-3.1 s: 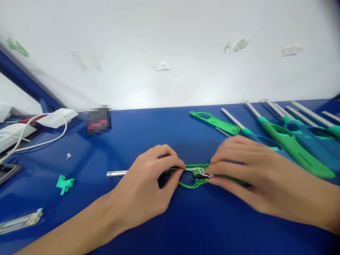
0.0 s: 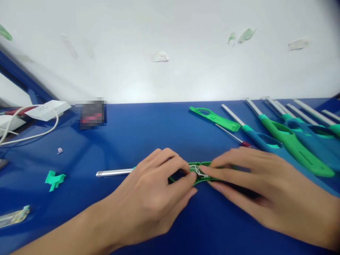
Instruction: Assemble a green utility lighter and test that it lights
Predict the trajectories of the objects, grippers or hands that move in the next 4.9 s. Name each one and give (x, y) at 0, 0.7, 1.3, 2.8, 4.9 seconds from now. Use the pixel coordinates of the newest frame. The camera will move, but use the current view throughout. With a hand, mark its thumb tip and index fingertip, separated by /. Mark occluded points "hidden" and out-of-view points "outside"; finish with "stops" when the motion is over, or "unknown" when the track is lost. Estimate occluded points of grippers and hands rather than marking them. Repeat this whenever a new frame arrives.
left hand: (192, 182)/(193, 186) (183, 168)/(192, 183) (179, 165)/(187, 183) (177, 164)/(186, 179) (137, 144)/(152, 155)
right hand: (216, 176)/(201, 179) (210, 172)/(196, 177) (207, 172)/(194, 179) (207, 170)/(197, 179) unknown

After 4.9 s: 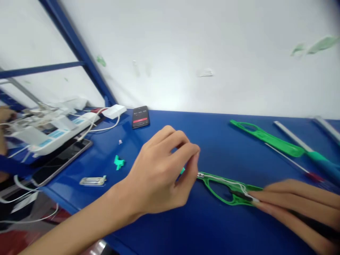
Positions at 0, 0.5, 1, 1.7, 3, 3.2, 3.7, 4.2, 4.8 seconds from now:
open green lighter body with metal tube: hidden hidden (222, 188) (228, 188) stops
teal plastic trigger: (119, 162) (119, 162) (163, 160) (222, 166) (225, 164) (223, 164) (216, 175) (217, 173) (218, 179)
black piezo igniter with white wires: hidden hidden (236, 193) (241, 192) (243, 192) (243, 192) (244, 192) (243, 191) (241, 192)
left hand: (190, 149)/(198, 161) (117, 162)/(121, 152) (166, 158)/(170, 155) (218, 164)/(231, 167) (236, 180)/(215, 162) (232, 172)/(227, 162) (231, 177)/(221, 171) (225, 172)/(224, 162) (221, 178)/(228, 177)

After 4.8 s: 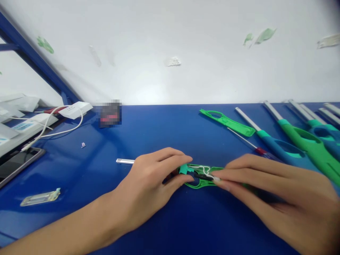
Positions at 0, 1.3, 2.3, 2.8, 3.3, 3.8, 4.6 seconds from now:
teal plastic trigger: (185, 169) (191, 170) (197, 172) (197, 175) (197, 177) (199, 174) (198, 172)
black piezo igniter with white wires: (208, 178) (209, 174) (210, 178) (211, 181) (210, 184) (211, 178) (210, 177)
left hand: (189, 168)/(195, 166) (189, 171)/(196, 167) (199, 173)/(202, 166) (199, 178)/(203, 169) (200, 181)/(204, 169) (194, 174)/(199, 170) (186, 161)/(193, 168)
right hand: (216, 193)/(213, 184) (213, 190)/(209, 180) (218, 174)/(213, 184) (213, 194)/(212, 185) (218, 204)/(216, 184) (221, 173)/(215, 181) (220, 175)/(212, 182)

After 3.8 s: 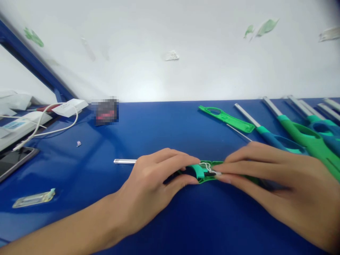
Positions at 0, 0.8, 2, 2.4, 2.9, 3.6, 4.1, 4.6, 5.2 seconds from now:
teal plastic trigger: (199, 171) (197, 169) (198, 168) (198, 168) (200, 169) (197, 166) (194, 164) stops
left hand: (193, 171)/(199, 167) (185, 158)/(192, 165) (183, 154)/(193, 163) (184, 154)/(193, 163) (189, 156)/(196, 164) (178, 160)/(195, 160) (181, 161)/(195, 163) (178, 160)/(185, 170) (179, 162)/(184, 175)
right hand: (221, 169)/(215, 178) (220, 171)/(212, 179) (225, 171)/(213, 178) (217, 180)/(209, 172) (211, 172)/(198, 171) (203, 170)/(201, 174) (199, 172)/(192, 174) (200, 171)/(196, 178) (202, 170)/(196, 176)

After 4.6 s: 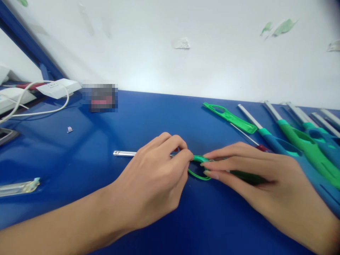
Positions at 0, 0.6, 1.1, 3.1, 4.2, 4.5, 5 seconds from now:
teal plastic trigger: (200, 159) (199, 159) (199, 160) (201, 162) (206, 167) (204, 163) (205, 164)
left hand: (184, 155)/(188, 166) (184, 157)/(187, 171) (184, 157)/(186, 173) (188, 157)/(200, 164) (190, 160)/(205, 164) (194, 176)/(217, 175) (199, 180)/(217, 179)

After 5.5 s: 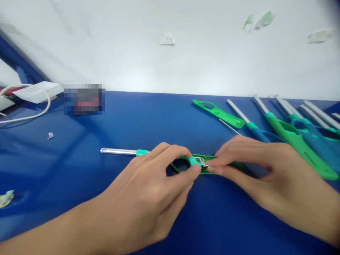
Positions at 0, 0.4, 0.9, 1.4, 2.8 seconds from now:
open green lighter body with metal tube: (186, 164) (187, 164) (187, 163) (186, 162) (195, 171)
teal plastic trigger: (193, 162) (193, 162) (192, 161) (191, 160) (201, 171)
black piezo igniter with white wires: (205, 169) (205, 169) (203, 169) (202, 169) (216, 179)
left hand: (185, 175)/(199, 176) (185, 175)/(199, 175) (187, 173)/(203, 178) (185, 172)/(200, 174) (168, 161)/(174, 178)
right hand: (209, 162)/(209, 176) (212, 160)/(207, 174) (217, 161)/(213, 181) (216, 171)/(205, 180) (215, 184)/(203, 171)

